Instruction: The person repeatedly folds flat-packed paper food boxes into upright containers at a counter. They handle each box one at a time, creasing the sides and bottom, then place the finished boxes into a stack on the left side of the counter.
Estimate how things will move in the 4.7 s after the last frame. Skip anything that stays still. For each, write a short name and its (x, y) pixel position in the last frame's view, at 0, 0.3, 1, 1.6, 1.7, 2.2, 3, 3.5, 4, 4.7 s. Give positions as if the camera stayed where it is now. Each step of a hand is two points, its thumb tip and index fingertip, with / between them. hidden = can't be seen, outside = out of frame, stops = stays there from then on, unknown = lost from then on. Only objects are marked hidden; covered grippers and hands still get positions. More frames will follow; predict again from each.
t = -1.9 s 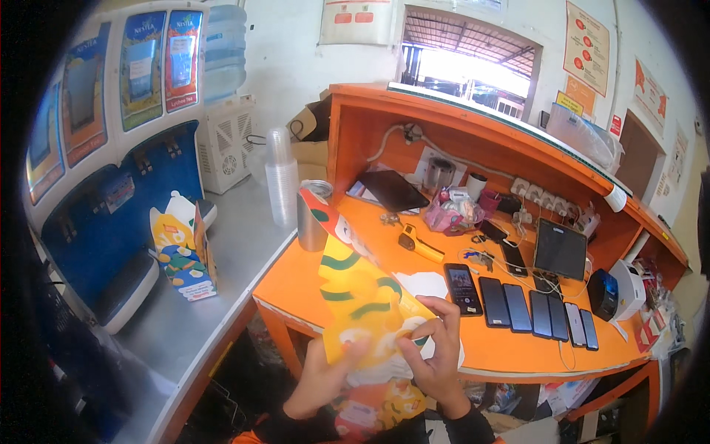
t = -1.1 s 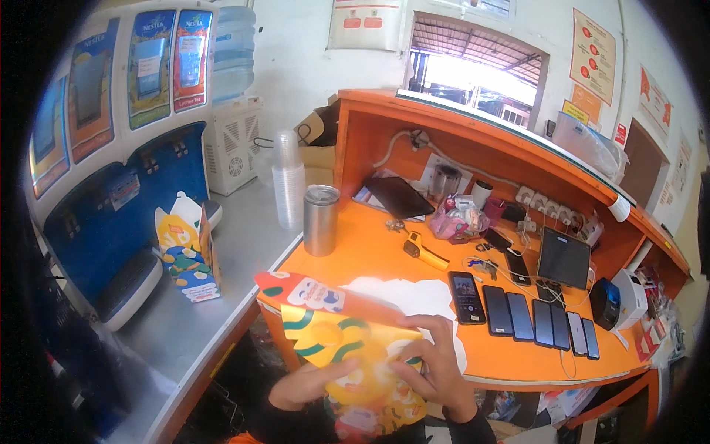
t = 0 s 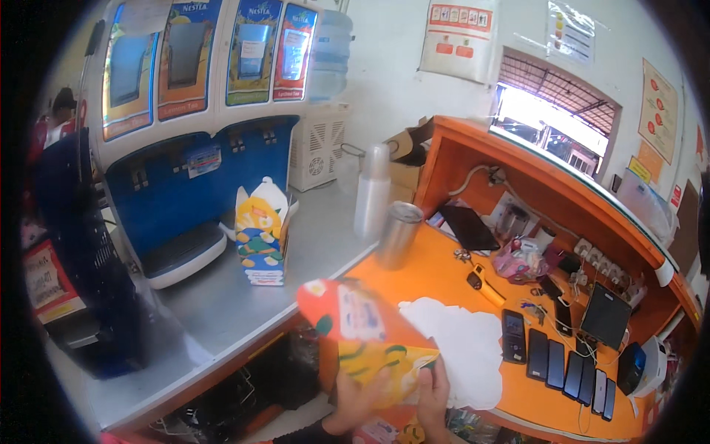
colorful paper food box: (372, 344) (376, 343) (420, 378) (416, 382) (415, 384) (413, 395) (430, 389) (435, 386) (438, 356) (412, 351)
left hand: (383, 372)/(375, 352) (387, 385)/(390, 368) (368, 419)/(408, 405) (406, 393)/(410, 376) (409, 393)/(415, 379) (421, 399)/(426, 386) (433, 408)/(443, 393) (433, 411)/(445, 389) (418, 382)/(432, 372) (365, 345)/(412, 339)
right hand: (422, 367)/(431, 342) (409, 393)/(424, 353) (430, 399)/(430, 390) (447, 397)/(440, 382) (448, 399)/(438, 386) (458, 399)/(446, 398) (476, 397)/(467, 368) (458, 397)/(458, 378) (438, 408)/(449, 375) (431, 396)/(435, 377)

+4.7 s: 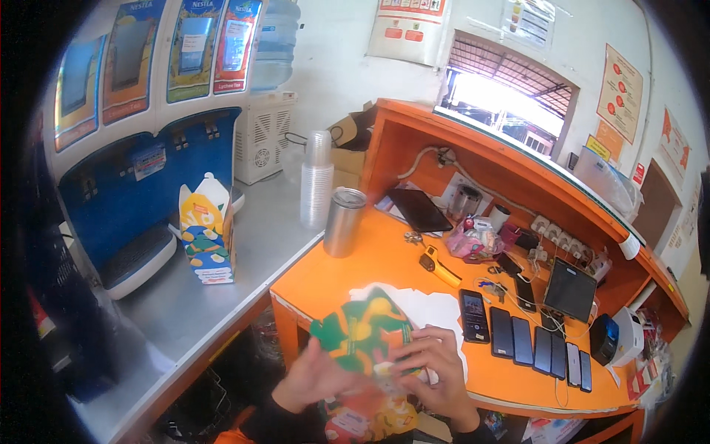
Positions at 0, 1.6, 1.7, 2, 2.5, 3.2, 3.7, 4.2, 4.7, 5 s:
colorful paper food box: (366, 339) (341, 341) (341, 340) (345, 335) (351, 331) (360, 342) (365, 345) (381, 372) (372, 377) (366, 376)
left hand: (315, 335)/(366, 327) (319, 343)/(329, 323) (321, 346)/(328, 324) (335, 348)/(340, 329) (345, 351)/(349, 330) (355, 377)/(368, 362) (368, 377)/(368, 352) (354, 428)/(387, 385) (377, 383)/(379, 357) (371, 381)/(376, 355)
right hand: (392, 384)/(392, 364) (378, 365)/(380, 360) (377, 368)/(379, 363) (379, 370)/(390, 365) (383, 359)/(394, 354) (390, 369)/(402, 325) (398, 375)/(400, 335) (395, 401)/(382, 375) (422, 361)/(413, 351) (414, 369)/(401, 365)

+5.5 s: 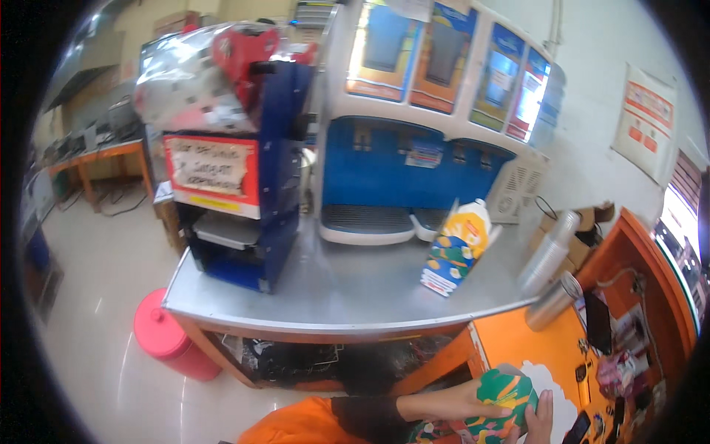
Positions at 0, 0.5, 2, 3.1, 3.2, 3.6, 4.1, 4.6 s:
colorful paper food box: (505, 404) (499, 416) (510, 353) (496, 294) stops
colorful paper food box: (546, 394) (546, 394) (546, 394) (546, 394) (542, 420) (549, 423) (582, 398) (543, 412)
left hand: (511, 412)/(519, 387) (497, 429)/(507, 414) (485, 384)/(486, 342) outside/(517, 430) outside/(520, 430) (521, 436)/(527, 432) (532, 420)/(555, 395) (515, 379)/(540, 395)
right hand: (518, 425)/(531, 409) (538, 427)/(529, 406) (494, 438)/(549, 404) outside outside outside/(545, 442) (547, 416)/(593, 385) (564, 416)/(575, 409)

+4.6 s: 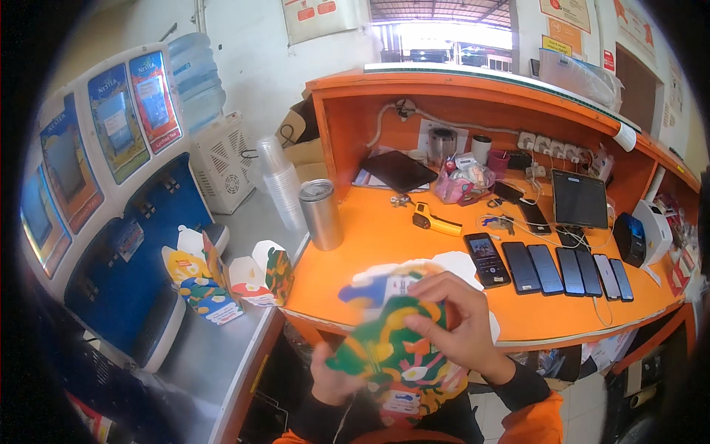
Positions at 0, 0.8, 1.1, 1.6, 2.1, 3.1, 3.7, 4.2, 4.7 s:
colorful paper food box: (394, 327) (380, 344) (385, 352) (383, 339) (376, 342) (443, 276) (396, 315) (374, 309) (348, 300)
left hand: (317, 344)/(373, 317) (374, 340)/(376, 322) (380, 341)/(379, 320) (378, 337)/(376, 313) (369, 337)/(372, 314) (415, 369)/(413, 348) (400, 380)/(416, 340) (352, 332)/(359, 311) (339, 332)/(348, 317)
right hand: (408, 323)/(412, 304) (427, 346)/(395, 334) (431, 340)/(407, 334) (418, 341)/(402, 314) (408, 349)/(397, 315) (483, 258)/(483, 239) (419, 344)/(407, 331) (422, 342)/(423, 333) (400, 352)/(406, 338)

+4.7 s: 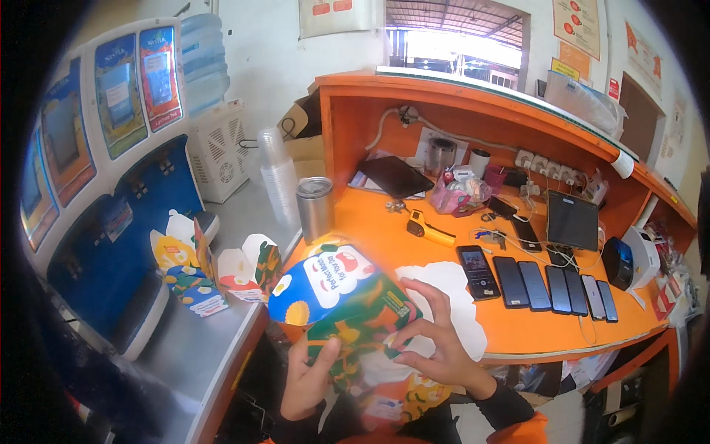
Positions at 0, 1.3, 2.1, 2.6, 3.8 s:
colorful paper food box: (344, 305) (351, 311) (365, 344) (354, 336) (377, 339)
left hand: (331, 337)/(341, 322) (338, 341)/(344, 319) (359, 362)/(365, 328) (363, 391)/(373, 347) (397, 394)/(403, 369)
right hand: (392, 359)/(398, 346) (389, 330)/(402, 327) (402, 344)/(416, 316) (426, 339)/(409, 313) (393, 381)/(376, 337)

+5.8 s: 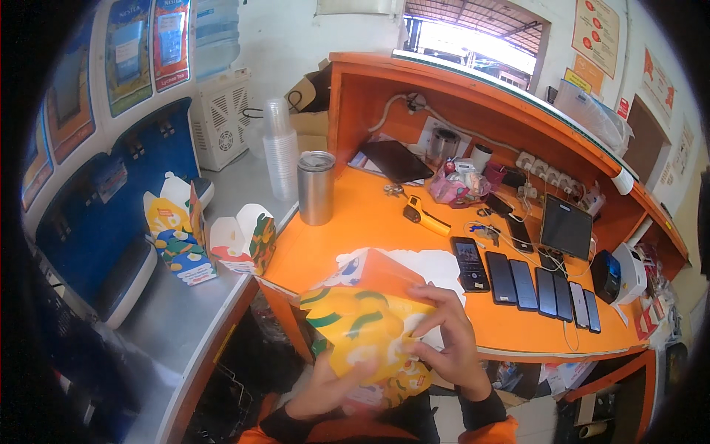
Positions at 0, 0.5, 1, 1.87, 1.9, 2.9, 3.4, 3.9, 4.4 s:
colorful paper food box: (243, 242) (243, 242) (243, 242) (243, 242) (243, 242) (243, 242) (243, 242) (238, 243) (258, 250)
colorful paper food box: (366, 316) (358, 336) (384, 343) (383, 354) (383, 353) (382, 357) (340, 355) (272, 194) (243, 216)
left hand: (371, 364)/(372, 334) (344, 378)/(376, 356) (382, 375)/(390, 358) (380, 356)/(385, 336) (380, 357)/(385, 336) (383, 374)/(393, 352) (357, 404)/(389, 387) (249, 264)/(212, 239) (261, 265)/(236, 250)
right hand: (405, 347)/(420, 339) (402, 363)/(405, 325) (397, 364)/(390, 316) (425, 348)/(408, 341) (425, 350)/(407, 342) (431, 353)/(430, 310) (384, 408)/(369, 323) (259, 250)/(281, 189) (241, 255)/(270, 196)

